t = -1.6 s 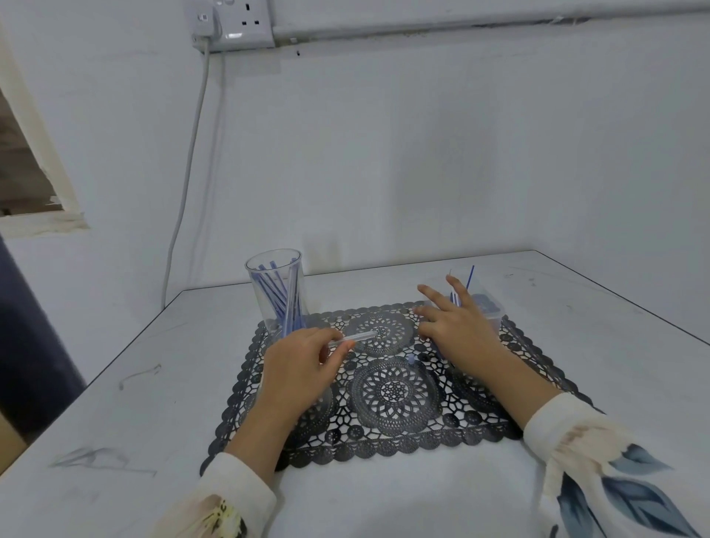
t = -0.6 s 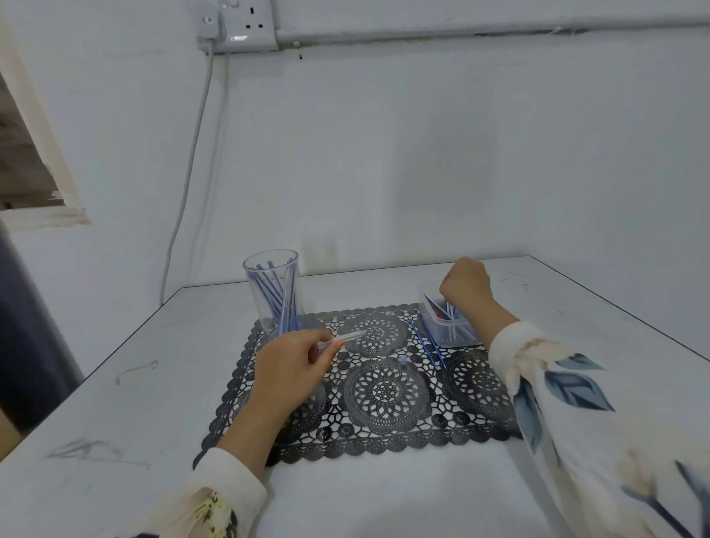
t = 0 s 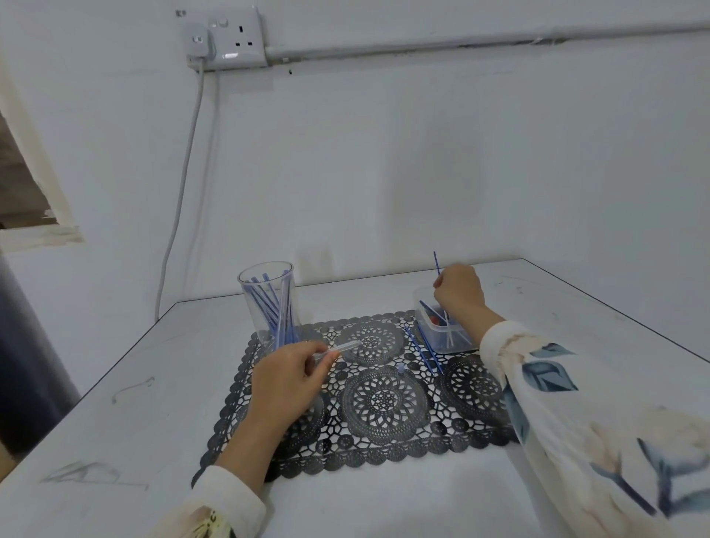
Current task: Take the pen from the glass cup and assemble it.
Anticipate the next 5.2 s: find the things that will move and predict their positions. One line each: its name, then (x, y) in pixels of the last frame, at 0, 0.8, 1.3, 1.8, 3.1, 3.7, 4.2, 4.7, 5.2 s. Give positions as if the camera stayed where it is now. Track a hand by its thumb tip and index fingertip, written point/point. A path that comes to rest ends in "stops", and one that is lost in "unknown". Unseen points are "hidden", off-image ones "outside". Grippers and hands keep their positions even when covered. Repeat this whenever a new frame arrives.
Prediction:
blue ink refill: (442, 286) (377, 326) hidden hidden (371, 335) (354, 344) (349, 347) (346, 347) (343, 346)
right hand: (444, 287)/(439, 284) (372, 325)/(377, 325) (403, 350)/(356, 322) (400, 350)/(359, 325) (370, 335)/(385, 328) (385, 348)/(366, 333) (387, 352)/(365, 339) (392, 333)/(365, 325) (388, 366)/(379, 356)

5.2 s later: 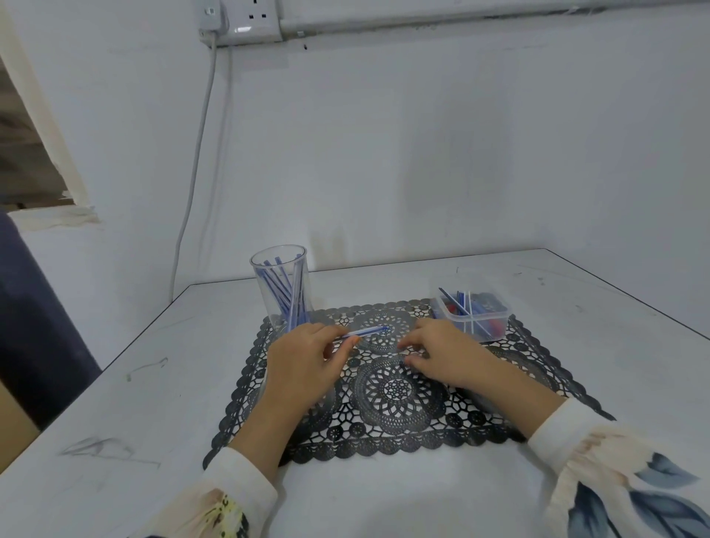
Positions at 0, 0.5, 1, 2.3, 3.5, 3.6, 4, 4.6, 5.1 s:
clear pen barrel: (348, 335) (348, 334) (353, 336) (359, 335) (363, 337) stops
blue ink refill: (357, 333) (356, 332) (360, 334) (366, 333) (370, 336) stops
small blue pen end cap: (407, 353) (395, 320) (392, 326) (389, 327) (392, 330) (392, 331) (391, 329) (390, 330) hidden
left hand: (356, 333)/(351, 333) (357, 332)/(352, 333) (361, 335)/(357, 333) (357, 332)/(347, 348) (362, 334)/(353, 349) (361, 334)/(353, 350) (363, 333)/(356, 346) stops
right hand: (402, 355)/(393, 344) (402, 327)/(393, 314) (390, 334)/(384, 320) (387, 325)/(383, 322) (392, 330)/(386, 326) (390, 330)/(384, 325) (395, 322)/(385, 325) (392, 323)/(391, 328) (394, 321)/(396, 336)

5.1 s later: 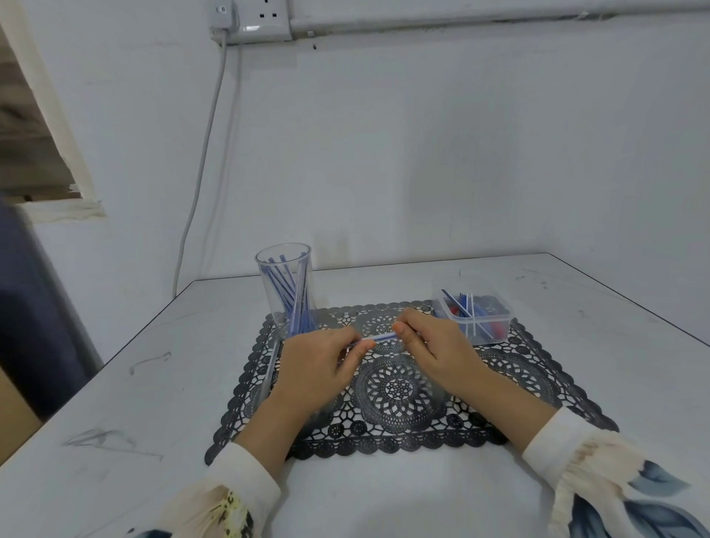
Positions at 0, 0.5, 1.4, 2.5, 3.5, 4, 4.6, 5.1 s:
clear pen barrel: (367, 338) (366, 335) (253, 365) (271, 376) stops
blue ink refill: (374, 337) (371, 334) (255, 364) (273, 375) (277, 380) (277, 380) (277, 380) hidden
blue ink refill: hidden hidden hidden hidden hidden hidden (281, 266) (317, 287)
pen with grey cap: (270, 371) (270, 371) (270, 371) (280, 382) (286, 383) stops
left hand: (370, 336)/(362, 345) (370, 335)/(357, 337) (270, 363)/(253, 368) (290, 366)/(272, 367) (254, 342)/(244, 329) (254, 342)/(243, 329) (245, 338)/(241, 331) (284, 284)/(271, 261)
right hand: (397, 321)/(398, 336) (388, 318)/(400, 345) (348, 390)/(356, 350) (350, 390)/(356, 350) (307, 252)/(294, 245) (288, 245)/(280, 242) (283, 232)/(275, 229) (294, 265)/(287, 257)

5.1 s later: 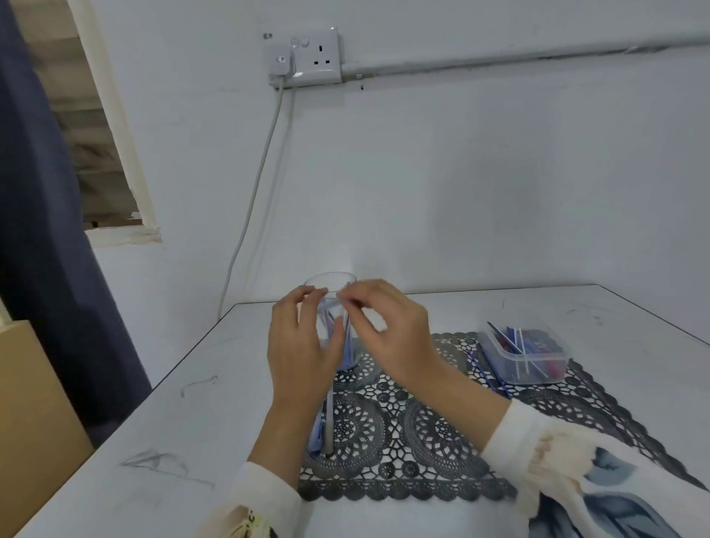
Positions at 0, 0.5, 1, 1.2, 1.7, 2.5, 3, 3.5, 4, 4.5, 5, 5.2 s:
clear pen barrel: (332, 295) (406, 350) (410, 361) (410, 362) (411, 366) (404, 367) (395, 362) (396, 346) (395, 347) (395, 347) (389, 342) (389, 342)
blue ink refill: (365, 318) (415, 348) (419, 359) (419, 360) (421, 364) (413, 367) (404, 361) (405, 348) (405, 348) (408, 348) (407, 339) (408, 339)
small blue pen end cap: hidden hidden hidden hidden hidden hidden hidden hidden hidden hidden (458, 335) (443, 363)
left hand: (335, 314)/(324, 291) (409, 356)/(393, 351) (412, 356)/(398, 368) (409, 357)/(395, 374) (410, 362)/(396, 378) (402, 364)/(392, 378) (404, 362)/(393, 366) (380, 348)/(385, 341) (380, 348)/(384, 338) (381, 349)/(385, 339) (375, 347)/(378, 339) (375, 346)/(377, 339)
right hand: (351, 298)/(344, 290) (437, 342)/(429, 327) (446, 363)/(436, 347) (436, 358)/(433, 348) (439, 357)/(422, 338) (431, 366)/(414, 348) (431, 360)/(418, 347) (450, 357)/(428, 347) (442, 359)/(428, 349) (436, 350)/(424, 336) (463, 328)/(460, 325) (436, 355)/(443, 357)

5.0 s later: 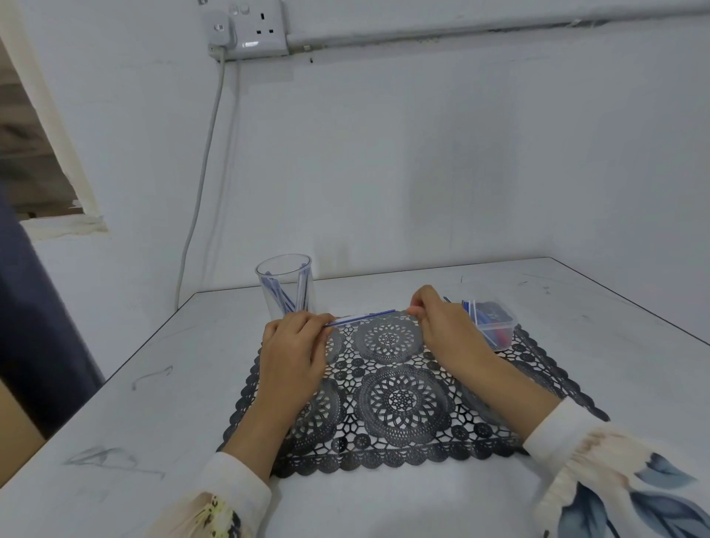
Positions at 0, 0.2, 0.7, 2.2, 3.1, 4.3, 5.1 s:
blue ink refill: (359, 317) (360, 317) (360, 319) (359, 331) (389, 323) (426, 377) (444, 370)
small blue pen end cap: (408, 311) (395, 338) (391, 376) stops
left hand: (327, 327)/(331, 319) (326, 326)/(331, 319) (328, 327)/(332, 319) (339, 336)/(341, 329) (342, 335)/(344, 329) (340, 333)/(341, 326) (338, 333)/(339, 325)
right hand: (413, 303)/(412, 300) (389, 331)/(397, 333) (383, 370)/(386, 369) (391, 343)/(371, 315) (422, 327)/(407, 320) (438, 354)/(405, 355) (440, 349)/(426, 348)

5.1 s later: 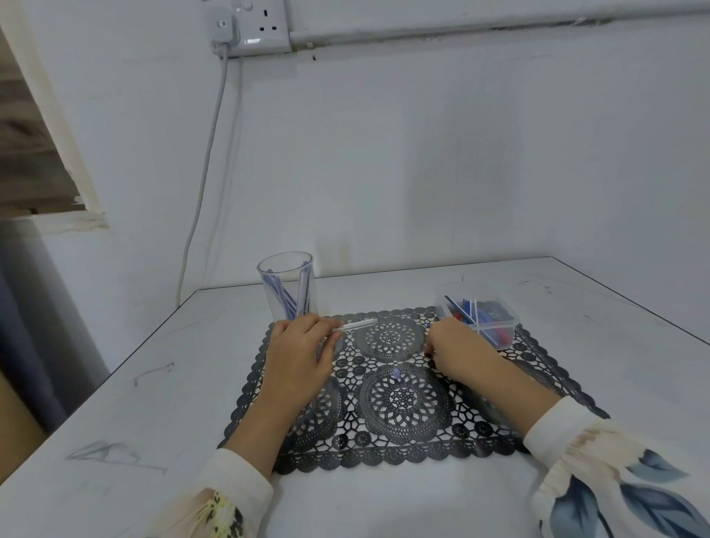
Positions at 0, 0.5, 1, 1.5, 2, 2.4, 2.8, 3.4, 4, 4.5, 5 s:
black ink refill: hidden hidden hidden hidden (458, 295) (403, 261) (404, 303) hidden hidden (386, 318) (381, 320)
right hand: (441, 348)/(427, 346) (450, 286)/(437, 281) (461, 308)/(472, 299) (466, 309)/(473, 301) (459, 307)/(472, 304) (412, 271)/(397, 258) (401, 319)/(396, 308) (422, 323)/(376, 305) (417, 332)/(379, 310) (395, 316)/(394, 311) (391, 315)/(391, 312)

